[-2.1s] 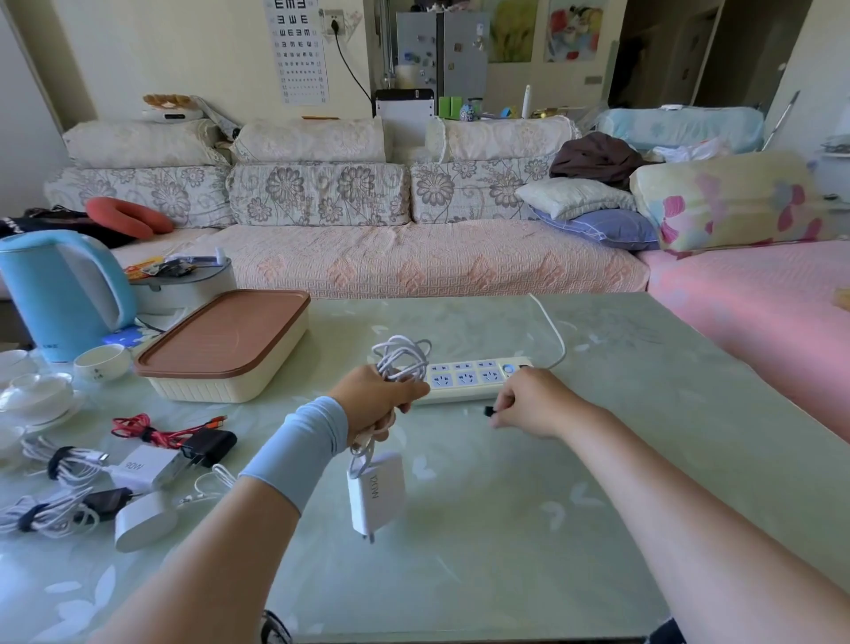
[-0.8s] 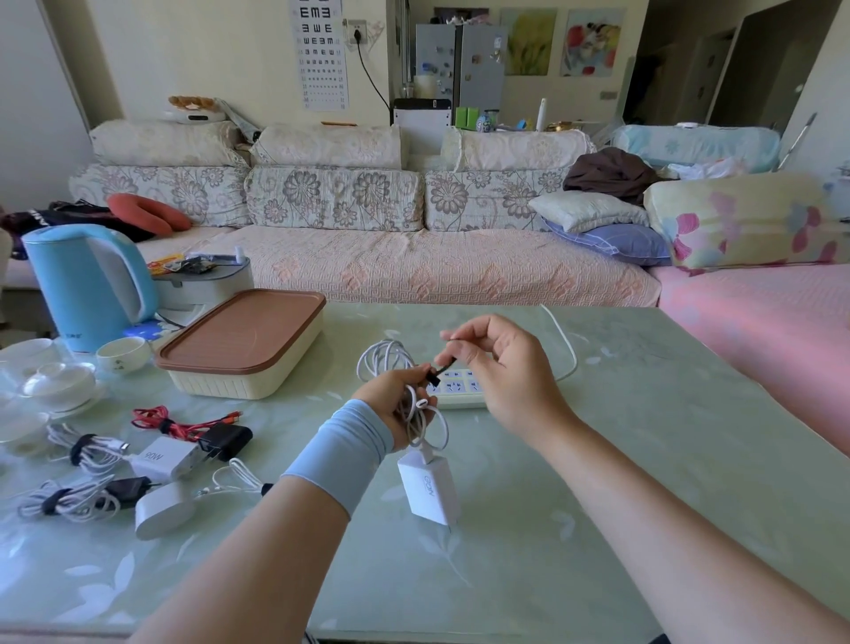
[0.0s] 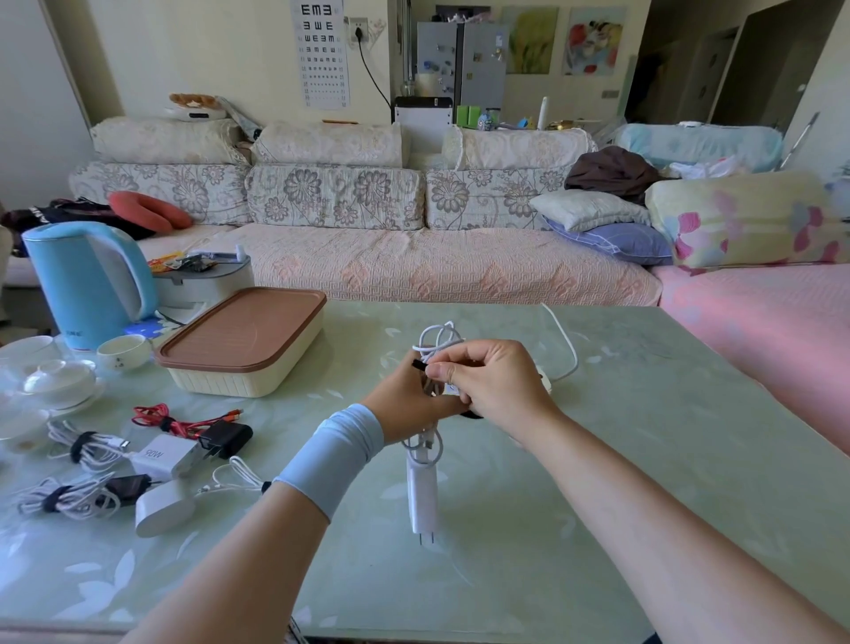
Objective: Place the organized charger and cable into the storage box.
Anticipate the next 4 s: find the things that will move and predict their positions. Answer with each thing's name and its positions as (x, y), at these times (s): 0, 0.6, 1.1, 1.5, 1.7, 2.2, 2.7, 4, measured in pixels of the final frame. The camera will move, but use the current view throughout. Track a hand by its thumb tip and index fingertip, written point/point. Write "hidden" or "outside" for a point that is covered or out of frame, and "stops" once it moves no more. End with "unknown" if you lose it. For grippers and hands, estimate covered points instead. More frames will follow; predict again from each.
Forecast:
large white square charger with cable: (424, 458) (420, 458) (410, 444) (414, 445) (417, 454) (445, 462) (430, 460) (408, 453)
black velcro cable tie: (428, 372) (434, 375) (441, 386) (442, 403) (452, 420) (467, 432) (457, 403) (446, 412)
left hand: (469, 399)/(463, 374) (415, 345)/(439, 375) (399, 345)/(419, 378) (450, 369)/(447, 403) (464, 385)/(443, 417) (475, 394)/(459, 418) (441, 392)/(444, 395) (450, 392)/(409, 414)
right hand: (428, 369)/(430, 364) (436, 373)/(442, 360) (445, 404)/(453, 401) (476, 398)/(463, 410) (485, 412)/(461, 421) (467, 397)/(461, 400) (459, 371)/(457, 379) (440, 430)/(450, 412)

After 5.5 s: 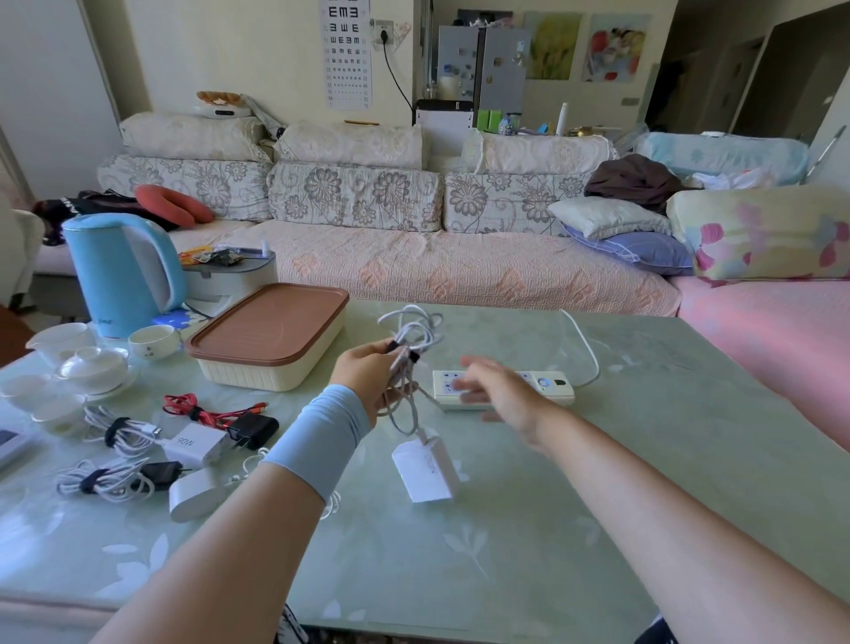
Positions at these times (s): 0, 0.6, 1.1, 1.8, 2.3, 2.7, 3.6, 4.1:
large white square charger with cable: (414, 432) (362, 443) (346, 462) (365, 461) stops
black velcro cable tie: (402, 351) (300, 419) (298, 431) (289, 434) (289, 434) (289, 434) (289, 434) hidden
brown box lid: (272, 321) (272, 321) (272, 321) (272, 321) (326, 326) (337, 327) (336, 316) (365, 287)
cream storage box: (275, 357) (275, 357) (275, 357) (275, 357) (319, 364) (328, 364) (319, 367) (316, 345)
left hand: (408, 356)/(413, 349) (298, 424)/(268, 418) (297, 401)/(296, 406) (256, 381)/(258, 346) (272, 376)/(280, 350) (304, 385)/(304, 360) (282, 372)/(296, 318) (325, 315)/(333, 306)
right hand: (454, 376)/(452, 374) (383, 435)/(383, 439) (352, 456)/(331, 447) (309, 364)/(270, 341) (293, 384)/(308, 368) (301, 376)/(312, 363) (332, 343)/(325, 339) (399, 323)/(381, 315)

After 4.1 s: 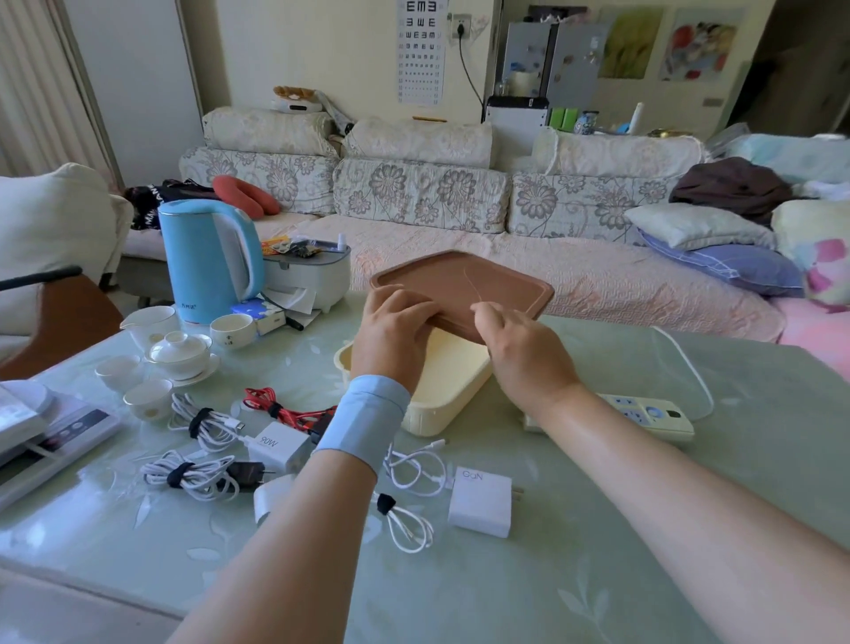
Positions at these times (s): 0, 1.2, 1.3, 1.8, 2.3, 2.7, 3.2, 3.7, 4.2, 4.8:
large white square charger with cable: (454, 486) (454, 486) (445, 479) (443, 427) (445, 420) (437, 329) (438, 335) (395, 348) (398, 354) (386, 350)
black velcro cable tie: hidden hidden hidden (379, 444) (375, 419) (388, 323) (385, 344) hidden hidden (360, 353)
brown box lid: (462, 289) (587, 393) stops
cream storage box: (438, 374) (438, 374) (438, 374) (438, 374) (438, 374) (438, 374) (438, 374) (370, 342) (381, 341) (385, 346)
left hand: (427, 318)/(435, 309) (413, 396)/(442, 388) (386, 412)/(407, 397) (390, 451)/(387, 426) (384, 431)/(381, 420) (390, 327)/(382, 308) (398, 376)/(389, 321) (377, 356)/(364, 344) (356, 375)/(371, 352) (346, 367)/(360, 339)
right hand: (507, 333)/(487, 323) (477, 497)/(467, 435) (465, 533)/(452, 460) (473, 450)/(454, 391) (463, 445)/(460, 370) (477, 348)/(472, 324) (481, 340)/(458, 322) (440, 342)/(421, 343) (423, 368)/(434, 373) (417, 369)/(399, 343)

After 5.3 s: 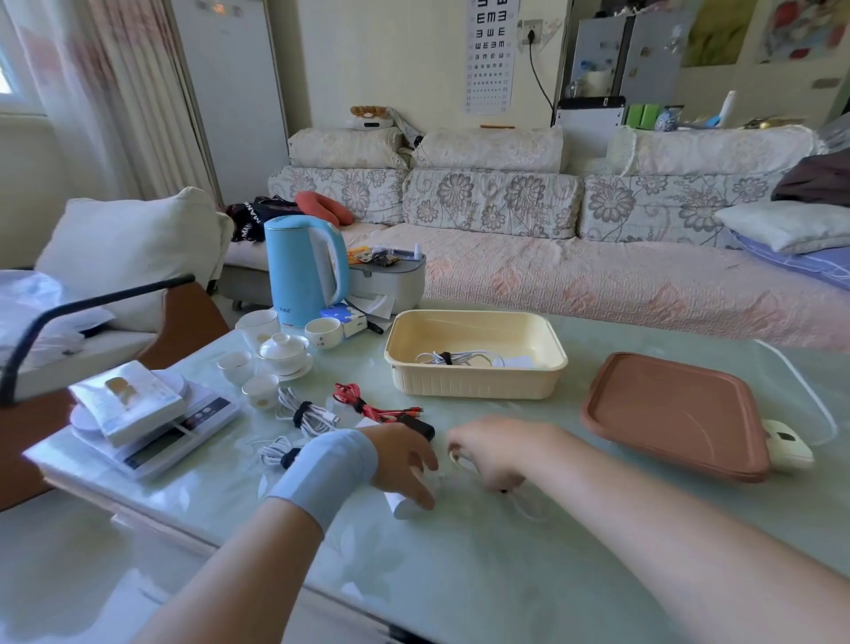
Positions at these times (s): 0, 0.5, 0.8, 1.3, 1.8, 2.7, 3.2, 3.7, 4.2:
rounded white charger with cable: (436, 481) (463, 384) (468, 325) (470, 352) (479, 365) stops
small white block charger with cable: (319, 421) (319, 421) (319, 421) (319, 421) (319, 421) (390, 360) (484, 326) (488, 346) (489, 348)
left hand: (434, 499)/(437, 466) (436, 394)/(446, 374) (439, 329)/(448, 312) (437, 341)/(447, 336) (400, 346)/(411, 339) (348, 356)/(346, 343) (447, 323)/(457, 318) (459, 337)/(454, 353) (371, 371)/(393, 367)
right hand: (492, 477)/(463, 458) (503, 390)/(488, 396) (500, 329)/(493, 326) (497, 351)/(489, 350) (486, 350)/(461, 331) (413, 369)/(409, 336) (514, 336)/(503, 314) (526, 353)/(506, 341) (412, 398)/(391, 406)

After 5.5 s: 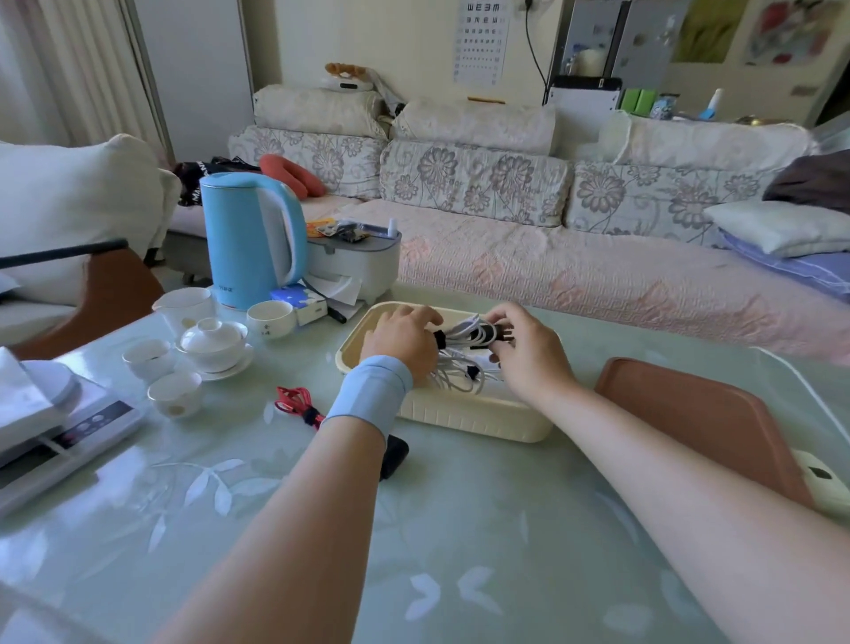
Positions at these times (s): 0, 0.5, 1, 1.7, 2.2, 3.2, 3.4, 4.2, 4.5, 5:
brown box lid: (704, 432) (704, 432) (704, 432) (704, 432) (704, 432) (693, 421) (680, 388) (526, 336) (456, 337) (454, 345)
black charger with white cable: (467, 335) (460, 356) (489, 367) (489, 367) (489, 367) (489, 367) (489, 367) (489, 367) hidden hidden
black charger with red cable: (325, 421) (325, 421) (364, 442) (436, 335) (487, 334) (501, 350) (501, 350) hidden hidden hidden
left hand: (421, 331)/(439, 323) (432, 347)/(441, 349) (324, 393)/(349, 401) (391, 332)/(408, 326) (452, 334)/(457, 322) (632, 457)/(664, 433) (636, 393)/(677, 379) (491, 369)/(510, 314) (396, 358)/(414, 343) (410, 374)/(412, 350)
right hand: (491, 340)/(483, 327) (499, 364)/(472, 361) (373, 447)/(384, 427) (460, 362)/(453, 318) (514, 340)/(508, 318) (724, 480)/(685, 451) (749, 474)/(731, 442) (576, 372)/(555, 371) (485, 381)/(486, 353) (480, 385)/(488, 352)

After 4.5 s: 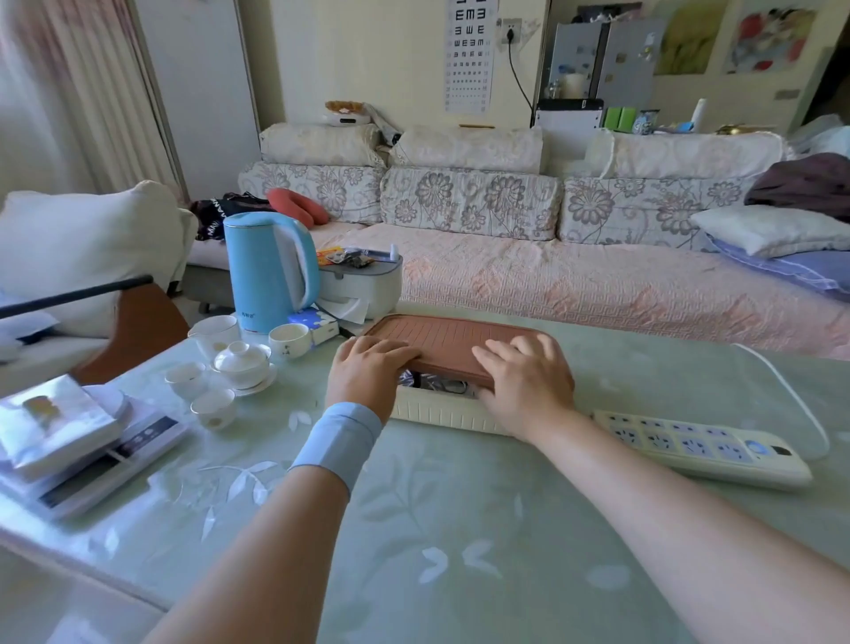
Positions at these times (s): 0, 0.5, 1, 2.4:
left hand: (402, 366)/(416, 353) (415, 380)/(416, 360) (445, 369)/(421, 342) (405, 354)/(374, 343)
right hand: (480, 383)/(480, 359) (474, 386)/(483, 359) (477, 392)/(497, 339) (522, 366)/(541, 346)

